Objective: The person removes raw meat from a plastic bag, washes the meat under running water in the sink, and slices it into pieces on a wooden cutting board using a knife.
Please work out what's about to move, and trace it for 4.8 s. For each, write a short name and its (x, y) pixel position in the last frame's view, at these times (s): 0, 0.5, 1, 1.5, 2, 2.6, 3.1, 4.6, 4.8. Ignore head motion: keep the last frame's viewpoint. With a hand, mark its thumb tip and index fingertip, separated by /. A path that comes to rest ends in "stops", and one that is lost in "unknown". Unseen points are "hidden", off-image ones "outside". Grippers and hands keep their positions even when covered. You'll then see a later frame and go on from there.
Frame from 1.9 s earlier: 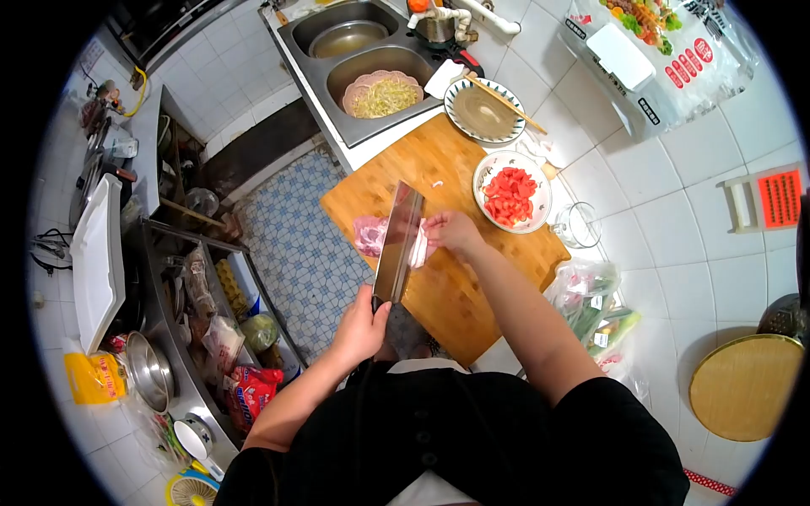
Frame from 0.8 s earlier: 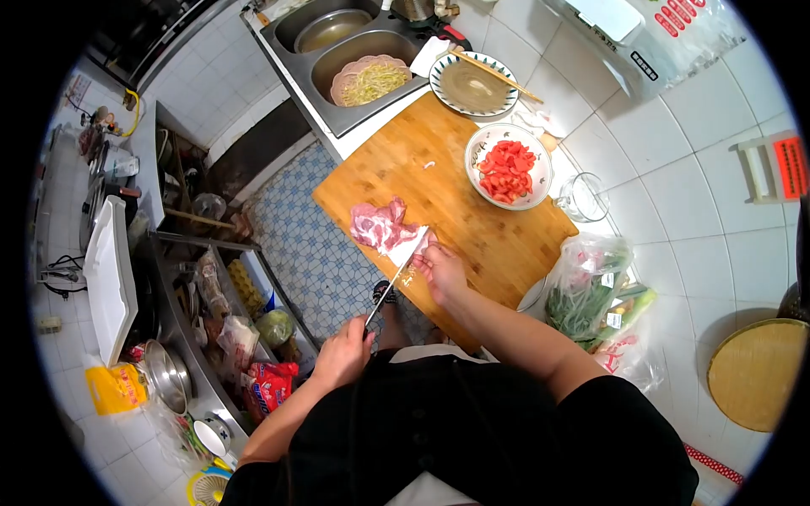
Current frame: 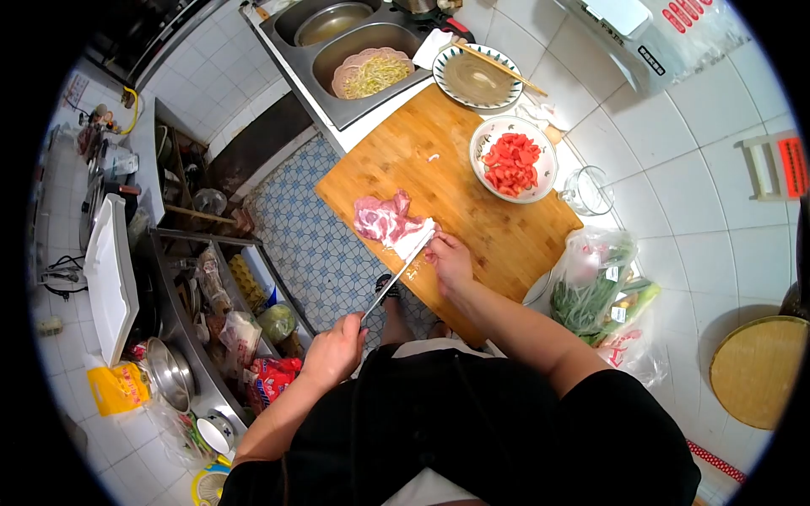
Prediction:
steel cleaver with black handle: (404, 268) (401, 260) (396, 252) (415, 241) (425, 230) (438, 218) (427, 217) (402, 258) (424, 241)
left hand: (362, 333)/(355, 320) (351, 318)/(337, 311) (347, 312)/(333, 303) (379, 304)/(364, 299) (390, 292)/(377, 283) (399, 274)/(388, 265) (390, 266)/(379, 249) (359, 313)/(346, 308) (380, 295)/(367, 288)

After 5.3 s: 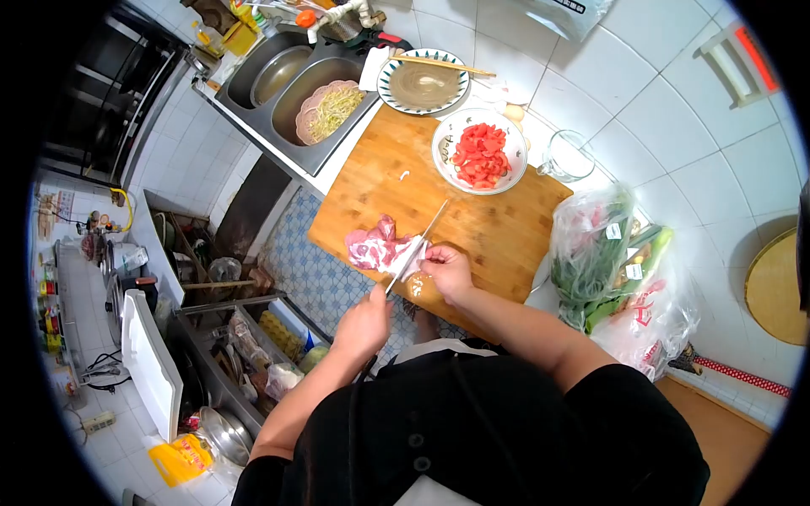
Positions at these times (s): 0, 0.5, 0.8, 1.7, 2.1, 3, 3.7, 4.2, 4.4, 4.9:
steel cleaver with black handle: (419, 244) (403, 253) (399, 249) (399, 289) (439, 253) (438, 243) (393, 250) (408, 279) (410, 286) (426, 265)
left hand: (386, 308)/(374, 305) (383, 306)/(368, 301) (382, 309)/(365, 306) (385, 314)/(375, 310) (388, 310)/(383, 305) (392, 300)/(391, 290) (375, 310)/(360, 303) (372, 337)/(366, 333) (366, 341)/(364, 336) (381, 322)/(382, 307)
right hand: (417, 265)/(419, 260) (424, 267)/(419, 259) (421, 247)/(419, 254) (419, 273)/(420, 271) (421, 272)/(428, 272) (418, 270)/(428, 269) (425, 263)/(424, 262) stops

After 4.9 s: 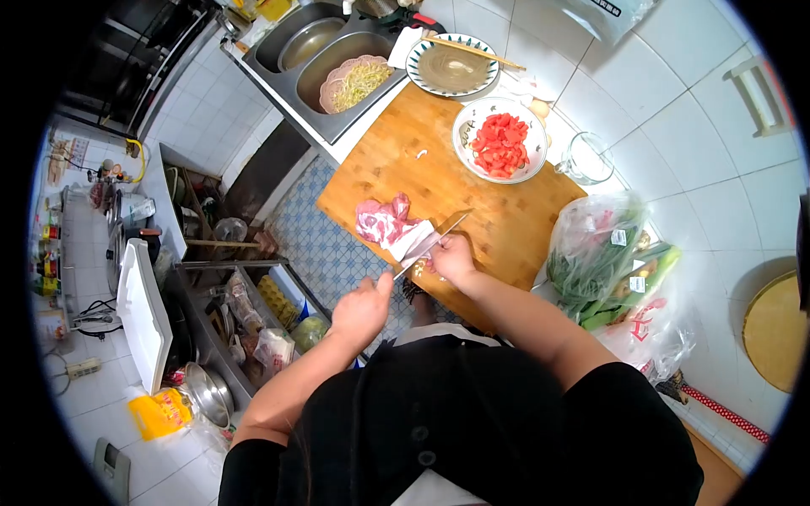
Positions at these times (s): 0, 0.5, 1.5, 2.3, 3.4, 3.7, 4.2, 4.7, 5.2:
steel cleaver with black handle: (432, 244) (414, 255) (431, 232) (434, 232) (458, 244) (495, 270) (579, 315) (436, 285) (313, 234)
strip of pork skin: hidden hidden hidden hidden (530, 253) (598, 264) hidden hidden hidden
left hand: (378, 296)/(382, 280) (363, 306)/(365, 294) (385, 280)/(384, 269) (392, 280)/(394, 263) (419, 296)/(421, 270) (462, 331)/(463, 303) (522, 367)/(549, 347) (424, 352)/(413, 324) (310, 293)/(303, 272)
right hand: (432, 246)/(423, 249) (427, 248)/(427, 260) (433, 259)/(433, 270) (432, 274)/(433, 271) (535, 233)/(534, 233) (597, 264)/(598, 245) (635, 381)/(625, 384) (580, 366)/(576, 349) (398, 256)/(380, 247)

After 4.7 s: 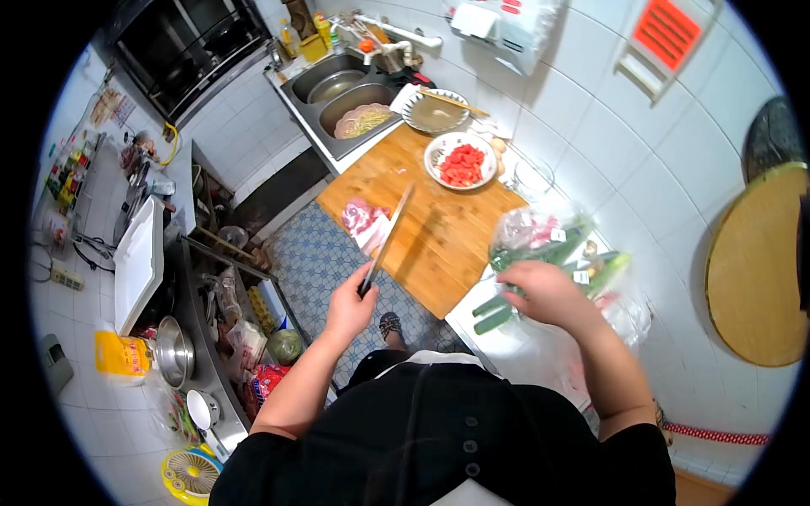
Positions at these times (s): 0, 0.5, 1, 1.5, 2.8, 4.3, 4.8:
steel cleaver with black handle: (391, 231) (311, 206) (319, 170) (360, 179) (388, 175) (404, 200) (431, 193)
large piece of raw pork: (366, 224) (359, 218) (366, 173) (379, 184) stops
left hand: (374, 290)/(370, 263) (296, 248)/(295, 234) (291, 210)/(294, 200) (321, 204)/(320, 199) (346, 197)/(350, 196) (356, 208)/(359, 206) (392, 201)/(399, 198)
right hand: (506, 297)/(501, 282) (370, 234)/(358, 226) (372, 189)/(363, 176) (388, 203)/(380, 190) (389, 210)/(380, 195) (394, 228)/(392, 216) (392, 226)/(392, 217)

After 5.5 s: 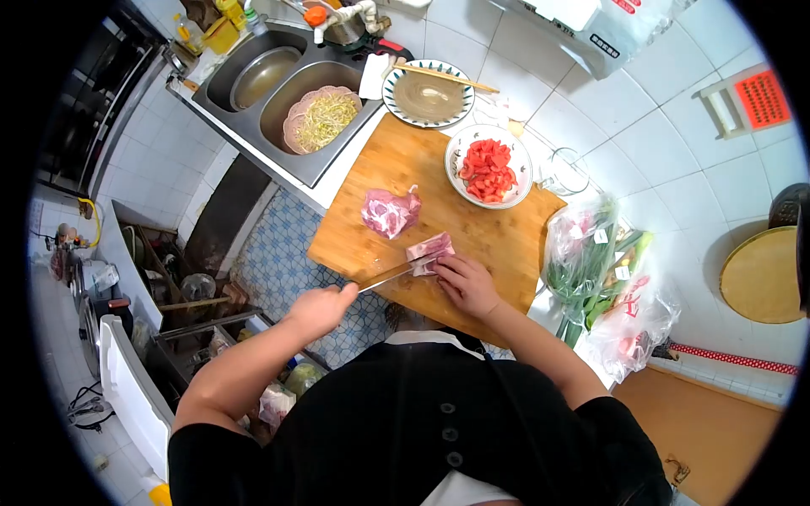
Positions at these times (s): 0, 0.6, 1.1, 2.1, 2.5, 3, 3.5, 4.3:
steel cleaver with black handle: (402, 269) (321, 255) (322, 261) (330, 268) (386, 261) (455, 255) (441, 254) (455, 240)
large piece of raw pork: (390, 211) (376, 207) (396, 166) stops
fatty pork strip: (428, 245) (406, 204) stops
fatty pork strip: (432, 263) (430, 265) (430, 265) (423, 261) (454, 253) stops
left hand: (342, 302)/(345, 294) (319, 309)/(312, 305) (316, 317)/(308, 308) (320, 323)/(312, 317) (357, 311)/(349, 297) (403, 303)/(408, 287) (389, 299)/(389, 290) (414, 285)/(410, 274)
right hand: (441, 282)/(437, 269) (378, 220)/(375, 191) (420, 241)/(406, 216) (429, 271)/(423, 250) (452, 257)/(460, 240) (452, 266)/(452, 255) stops

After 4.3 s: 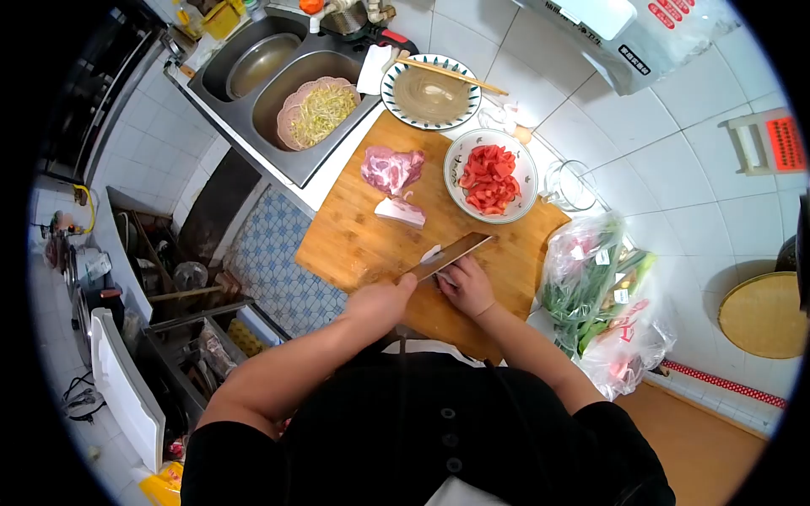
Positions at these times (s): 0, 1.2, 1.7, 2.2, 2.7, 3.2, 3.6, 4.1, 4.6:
steel cleaver with black handle: (448, 257) (435, 270) (431, 271) (401, 292) (364, 273) (410, 256) (428, 247) (411, 264) (404, 268)
thin pork slices: (430, 253) (430, 253) (430, 253) (413, 249) stops
left hand: (402, 302)/(398, 290) (392, 307)/(393, 297) (373, 308)/(380, 295) (348, 310)/(356, 298) (323, 326)/(321, 317) (355, 304)/(353, 297) (378, 292)/(377, 283) (362, 314)/(359, 305) (357, 319)/(358, 310)
right hand: (440, 277)/(442, 266) (441, 279)/(443, 271) (447, 281)/(444, 275) (415, 256)/(409, 245) (427, 255)/(418, 247) (435, 254)/(434, 251) (439, 257)/(436, 254) (436, 252)/(434, 249) (436, 250)/(438, 249)

